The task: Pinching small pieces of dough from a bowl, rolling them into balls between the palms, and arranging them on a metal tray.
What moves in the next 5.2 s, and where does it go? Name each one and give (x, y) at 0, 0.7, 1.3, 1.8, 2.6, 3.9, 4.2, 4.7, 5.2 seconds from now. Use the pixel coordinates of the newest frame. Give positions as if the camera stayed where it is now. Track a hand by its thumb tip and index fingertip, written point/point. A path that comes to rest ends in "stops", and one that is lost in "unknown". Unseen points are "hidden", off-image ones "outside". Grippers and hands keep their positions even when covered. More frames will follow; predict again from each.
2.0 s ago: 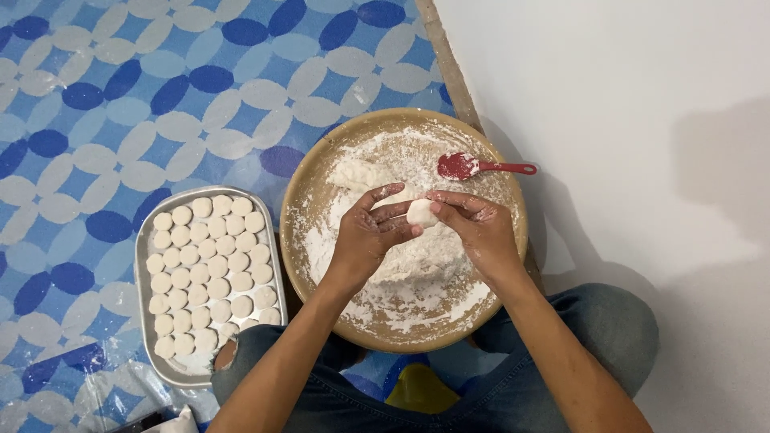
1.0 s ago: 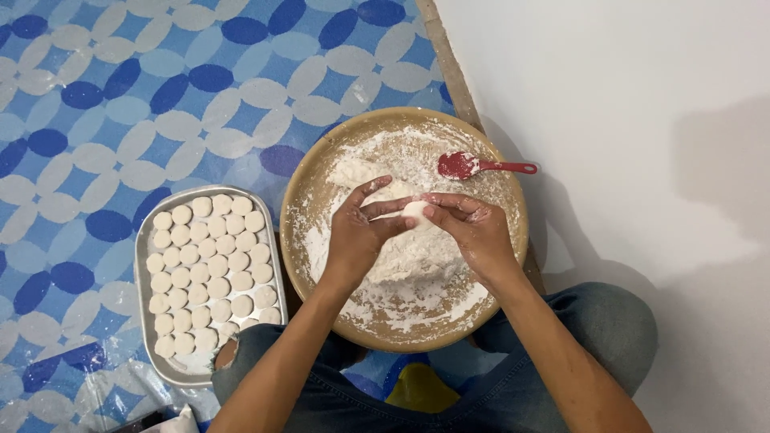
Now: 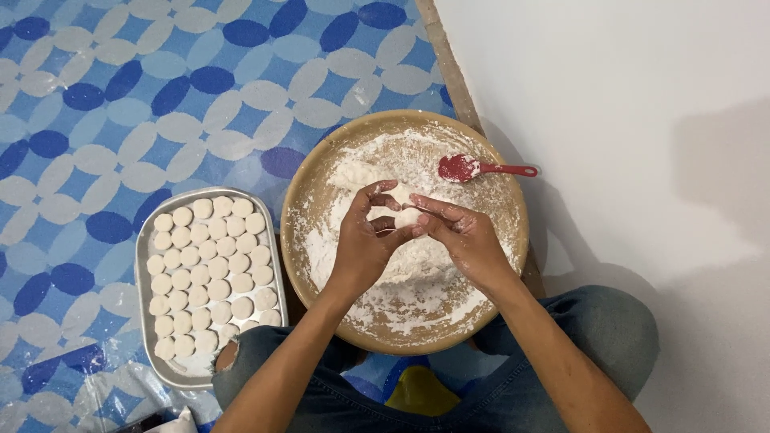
left hand: (419, 231)/(391, 185) (417, 225)/(390, 189) (422, 230)/(400, 193) (403, 210)/(384, 184) (408, 225)/(391, 191) (412, 231)/(389, 182) (419, 229)/(392, 185) (411, 224)/(392, 191) (411, 220)/(393, 185)

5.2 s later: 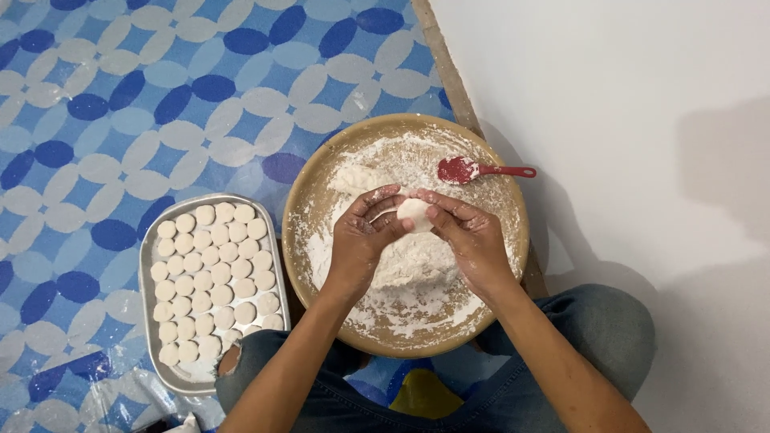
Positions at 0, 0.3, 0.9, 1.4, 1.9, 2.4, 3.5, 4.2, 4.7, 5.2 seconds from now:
left hand: (411, 223)/(393, 188) (418, 231)/(385, 182) (407, 223)/(378, 177) (413, 223)/(389, 178) (413, 220)/(407, 207) (412, 218)/(407, 207) (396, 214)/(387, 194) (409, 232)/(398, 196) (414, 234)/(399, 194) (416, 235)/(393, 186)
right hand: (428, 210)/(425, 192) (425, 219)/(427, 190) (422, 219)/(426, 197) (423, 225)/(432, 190) (428, 219)/(434, 194) (420, 220)/(423, 199) (425, 216)/(425, 192) (420, 231)/(417, 195) (423, 221)/(420, 202) (429, 218)/(424, 204)

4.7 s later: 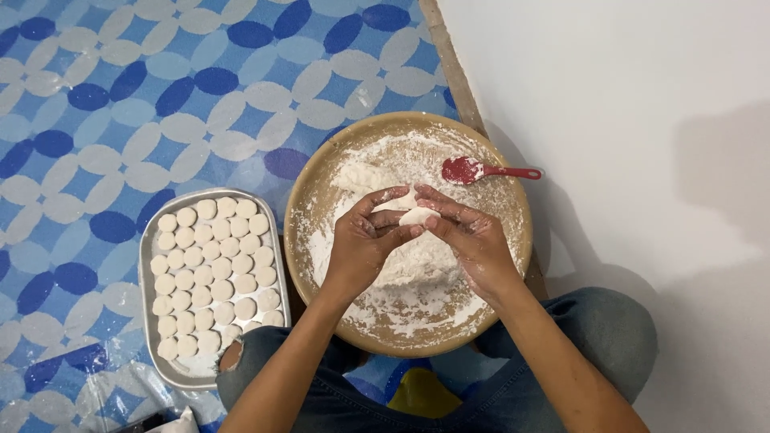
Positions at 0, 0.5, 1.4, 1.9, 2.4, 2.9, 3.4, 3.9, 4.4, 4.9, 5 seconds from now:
small white dough disc: (419, 218) (420, 216) (413, 211) (413, 211) (431, 201) (437, 194) stops
left hand: (418, 233)/(404, 193) (421, 234)/(398, 184) (406, 224)/(388, 187) (420, 225)/(403, 189) (402, 221)/(377, 185) (390, 212)/(368, 186) (409, 220)/(398, 194) (421, 229)/(406, 204) (414, 218)/(408, 207) stops
right hand: (428, 221)/(425, 201) (434, 218)/(429, 204) (417, 228)/(429, 227) (425, 219)/(425, 206) (441, 207)/(445, 188) (454, 201)/(454, 182) (461, 197)/(461, 179) stops

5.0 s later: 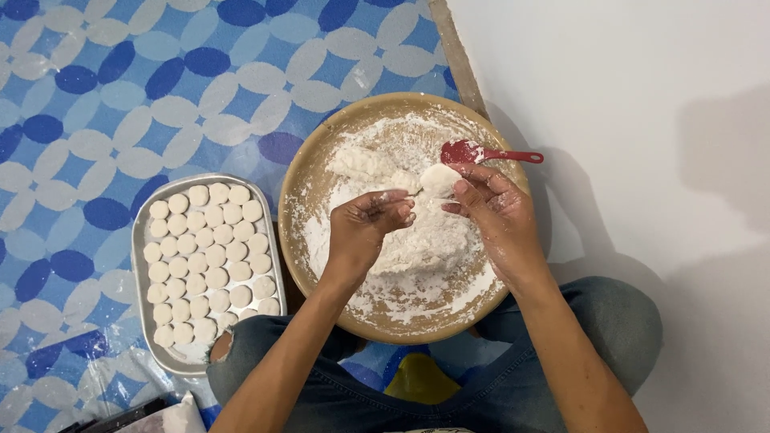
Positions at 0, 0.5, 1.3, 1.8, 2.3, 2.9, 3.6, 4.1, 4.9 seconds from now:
small white dough disc: (440, 180) (440, 180) (426, 207) (436, 198) stops
left hand: (409, 210)/(403, 195) (411, 218)/(402, 201) (406, 205)/(406, 199) (373, 183)/(408, 193) (373, 197)/(407, 182) (391, 220)/(394, 171) (336, 185)/(366, 227) (372, 187)/(372, 219) (341, 184)/(365, 228)
right hand: (460, 188)/(458, 170) (462, 186)/(460, 170) (438, 200)/(441, 179) (451, 192)/(449, 177) (459, 190)/(455, 177) stops

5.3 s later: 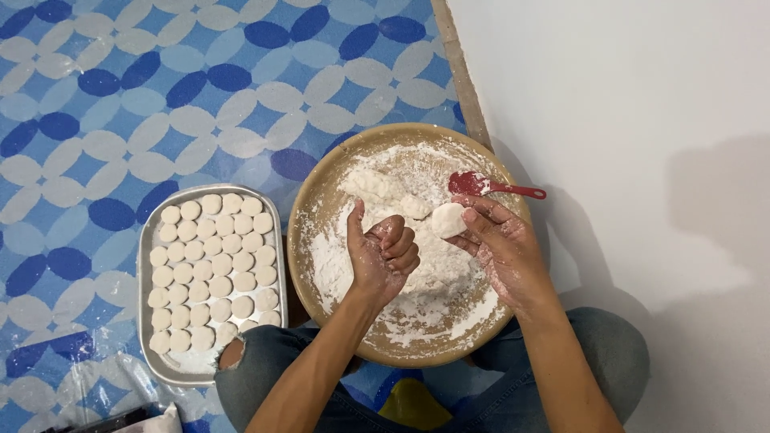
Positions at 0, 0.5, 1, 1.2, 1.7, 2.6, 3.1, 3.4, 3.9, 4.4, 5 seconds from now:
left hand: (354, 200)/(378, 244) (356, 200)/(384, 246) (355, 200)/(392, 246) (353, 200)/(388, 249) (355, 201)/(393, 248) (344, 196)/(388, 239) (346, 197)/(392, 243) (352, 192)/(399, 237) (365, 190)/(391, 228) (377, 192)/(383, 242) (388, 197)/(407, 202)

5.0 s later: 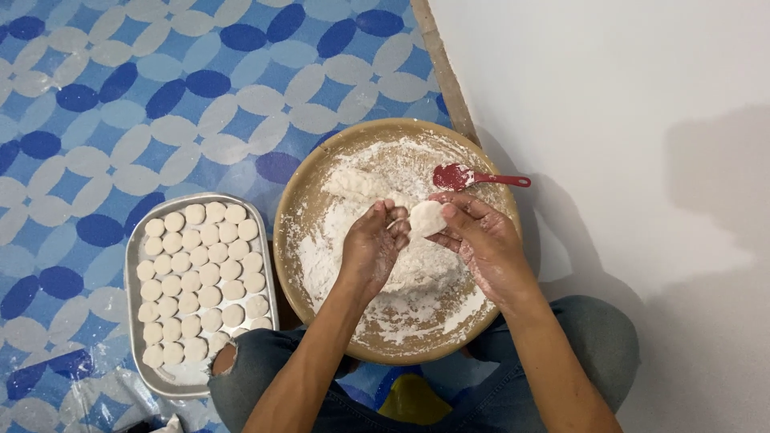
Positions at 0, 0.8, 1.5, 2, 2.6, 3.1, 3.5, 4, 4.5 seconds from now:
small white dough disc: (427, 218) (410, 223) (425, 224) (411, 217) (420, 221) (423, 230) (425, 221) (412, 214) (418, 225)
left hand: (370, 199)/(390, 203) (366, 199)/(401, 186) (423, 235)/(415, 210) (394, 208)/(408, 198) (418, 228)/(412, 204) (413, 228)/(411, 213) (427, 236)/(421, 214) (413, 223)/(412, 212) (408, 221)/(412, 203)
right hand: (450, 209)/(443, 202) (420, 235)/(416, 209) (434, 221)/(431, 203) (420, 238)/(430, 199) (433, 228)/(438, 211) (437, 228)/(432, 214) (436, 224)/(436, 205) (416, 243)/(422, 192) (415, 240)/(415, 202)

